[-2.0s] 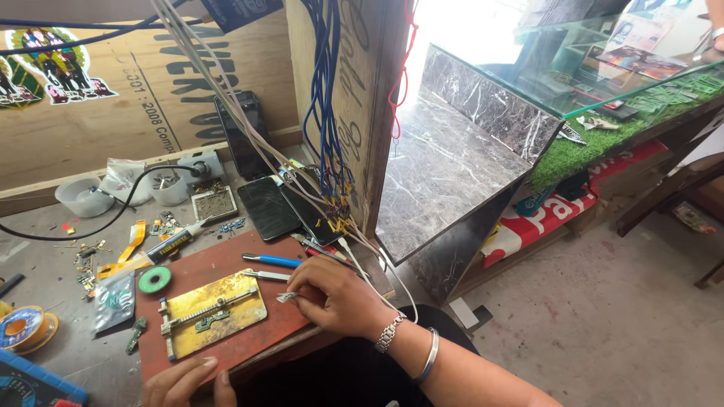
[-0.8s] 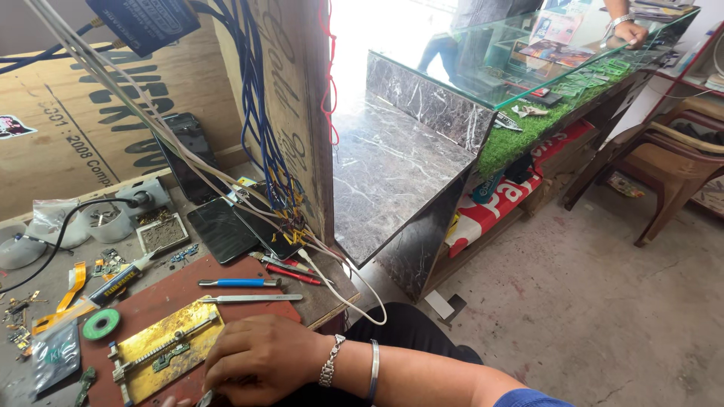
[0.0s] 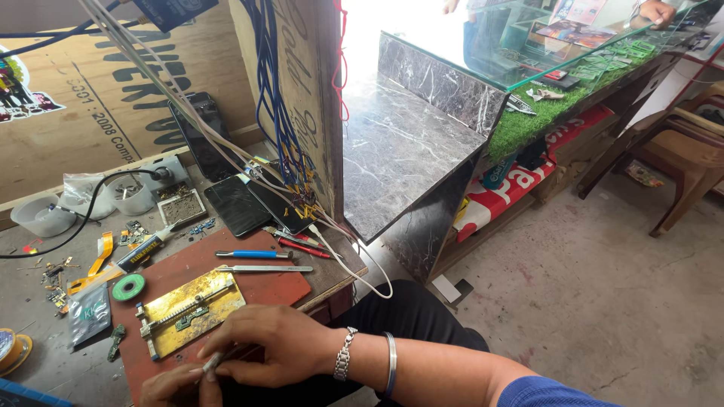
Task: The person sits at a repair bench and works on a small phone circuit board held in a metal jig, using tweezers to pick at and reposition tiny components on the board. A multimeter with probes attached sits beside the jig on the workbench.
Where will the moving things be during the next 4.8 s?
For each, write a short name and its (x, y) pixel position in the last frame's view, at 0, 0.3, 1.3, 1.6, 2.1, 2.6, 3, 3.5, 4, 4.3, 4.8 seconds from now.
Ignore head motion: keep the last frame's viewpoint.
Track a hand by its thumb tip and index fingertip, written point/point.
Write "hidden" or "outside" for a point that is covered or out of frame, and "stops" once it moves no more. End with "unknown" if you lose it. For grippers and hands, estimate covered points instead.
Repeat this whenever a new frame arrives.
small clear plastic packet: (212, 364) (218, 360) (238, 341) (276, 282) (260, 260) (244, 237) stops
left hand: (212, 351)/(190, 352) (219, 346)/(203, 346) (225, 360)/(215, 349) (182, 358)/(164, 360) (165, 364)/(155, 367) (174, 360)/(163, 365) (187, 354)/(176, 353) (194, 331)/(179, 336) (190, 310)/(172, 310) (202, 309)/(181, 295) (220, 306)/(215, 277)
right hand: (226, 373)/(216, 357) (231, 361)/(218, 360) (240, 349)/(229, 339) (279, 288)/(269, 280) (231, 262)/(216, 254) (199, 316)/(199, 307) (216, 310)/(218, 305) (210, 322)/(204, 307) (216, 317)/(218, 311) (213, 312)/(210, 308) (213, 308)/(212, 304)

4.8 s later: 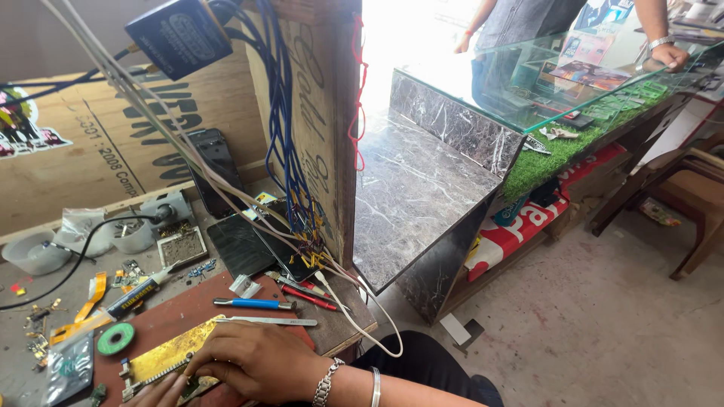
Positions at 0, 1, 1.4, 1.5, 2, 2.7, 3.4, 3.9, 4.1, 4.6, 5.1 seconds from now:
small green circuit board: (190, 387) (171, 395) (167, 399) (168, 399) (171, 399) (168, 399) (170, 397) (182, 390) stops
left hand: (210, 366)/(206, 333) outside outside outside outside outside outside (180, 405)/(166, 401) stops
right hand: (200, 377)/(199, 372) (209, 381)/(183, 361) (209, 392)/(186, 363) (210, 389)/(189, 361) (212, 372)/(204, 350) (213, 369)/(205, 344) (212, 373)/(202, 355) (213, 375)/(206, 363) (211, 377)/(204, 367) (212, 380)/(205, 372) (209, 382)/(201, 373)

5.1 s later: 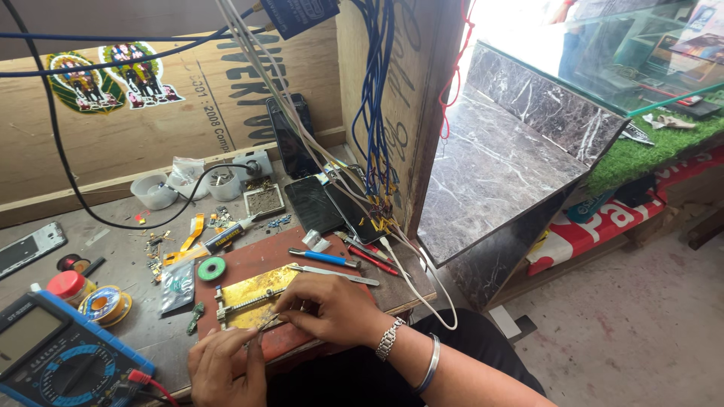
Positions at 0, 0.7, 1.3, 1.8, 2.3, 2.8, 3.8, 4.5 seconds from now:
left hand: (259, 335)/(249, 328) (265, 336)/(257, 329) (268, 333)/(262, 329) (271, 340)/(267, 335) (271, 336)/(268, 332) (271, 338)/(268, 332) (258, 341)/(240, 331) (264, 340)/(250, 331)

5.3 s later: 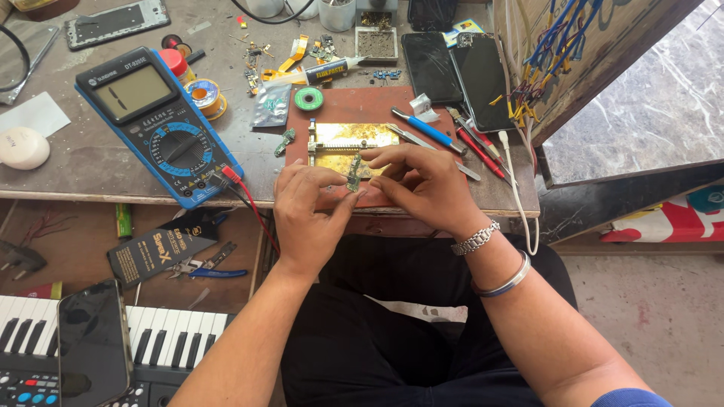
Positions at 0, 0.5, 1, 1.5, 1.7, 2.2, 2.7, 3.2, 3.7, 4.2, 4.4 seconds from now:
small green circuit board: (354, 173) (353, 174) (359, 177) (352, 169) (351, 169) (346, 170) (352, 169) (373, 154) (370, 161) (362, 162) (363, 161)
small green circuit board: (284, 142) (284, 142) (284, 142) (284, 142) (284, 142) (284, 140) (294, 143) (320, 154) (348, 165) stops
left hand: (356, 191)/(340, 184) (356, 192)/(340, 185) (357, 193)/(349, 187) (357, 190)/(354, 180) (336, 175)/(325, 156) (282, 154)/(268, 107) (291, 157)/(287, 137) (287, 158)/(278, 136) (340, 176)/(317, 152) (338, 172)/(326, 165) (333, 171)/(322, 163)
right hand: (380, 182)/(375, 164) (374, 190)/(370, 163) (370, 196)/(365, 161) (374, 180)/(370, 162) (364, 182)/(367, 159) (365, 181)/(356, 168) (368, 183)/(365, 169) (385, 165)/(383, 150) (381, 174)/(379, 153) (373, 179)/(373, 163) (374, 176)/(376, 155)

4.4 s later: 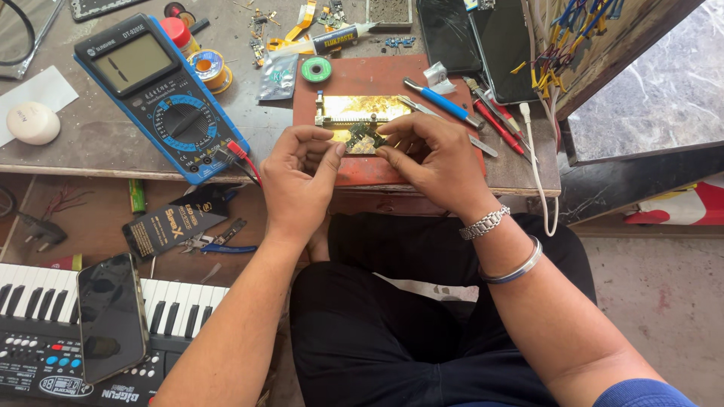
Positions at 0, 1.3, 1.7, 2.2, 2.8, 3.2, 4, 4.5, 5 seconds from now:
small green circuit board: (372, 136) (391, 136) (384, 139) (385, 141) (391, 141) (384, 145) (373, 126) stops
small green circuit board: (355, 137) (369, 144) (366, 140) (369, 142) (341, 132) (360, 139) (340, 131) (345, 137) (345, 136)
left hand: (341, 146)/(329, 138) (351, 155)/(348, 149) (351, 147)/(344, 145) (352, 150)/(343, 142) (337, 146)/(328, 116) (353, 153)/(346, 131) (341, 148)/(332, 115) (345, 145)/(331, 124) (345, 143)/(332, 123)
right hand: (383, 151)/(385, 130) (409, 131)/(409, 117) (399, 141)/(400, 126) (401, 141)/(401, 126) (404, 136)/(401, 118) (398, 140)/(400, 118) (391, 127)/(394, 117) (381, 136)/(382, 120) (385, 133)/(384, 121)

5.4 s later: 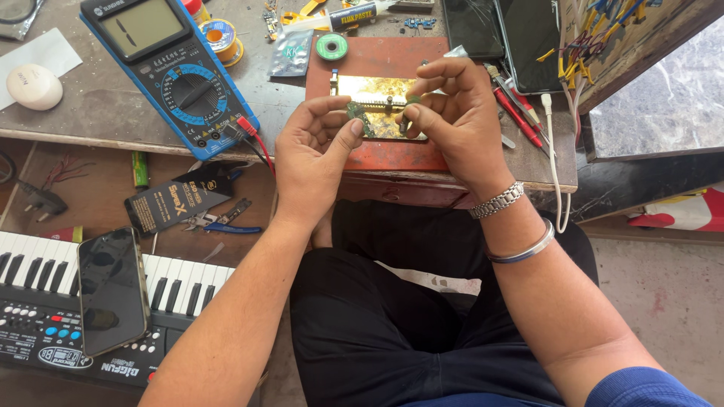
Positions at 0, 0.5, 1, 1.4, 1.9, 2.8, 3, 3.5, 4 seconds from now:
small green circuit board: (406, 119) (394, 112) (378, 121) (372, 120) (373, 124) stops
small green circuit board: (360, 119) (368, 124) (371, 127) (369, 124) (371, 128) (373, 131) (372, 132) (373, 132) (364, 132)
left hand: (359, 126)/(350, 101) (370, 135)/(354, 116) (377, 141)/(361, 121) (368, 140)/(359, 120) (370, 141)/(365, 112) (375, 144)/(373, 118) (374, 143)/(372, 120) (373, 145)/(369, 121) (360, 145)/(352, 120)
right hand: (413, 110)/(425, 75) (400, 120)/(411, 84) (384, 130)/(397, 105) (385, 134)/(386, 121) (387, 135)/(388, 116) (388, 136)/(391, 125) (388, 135)/(390, 125) (389, 138)/(392, 121) (383, 146)/(390, 119)

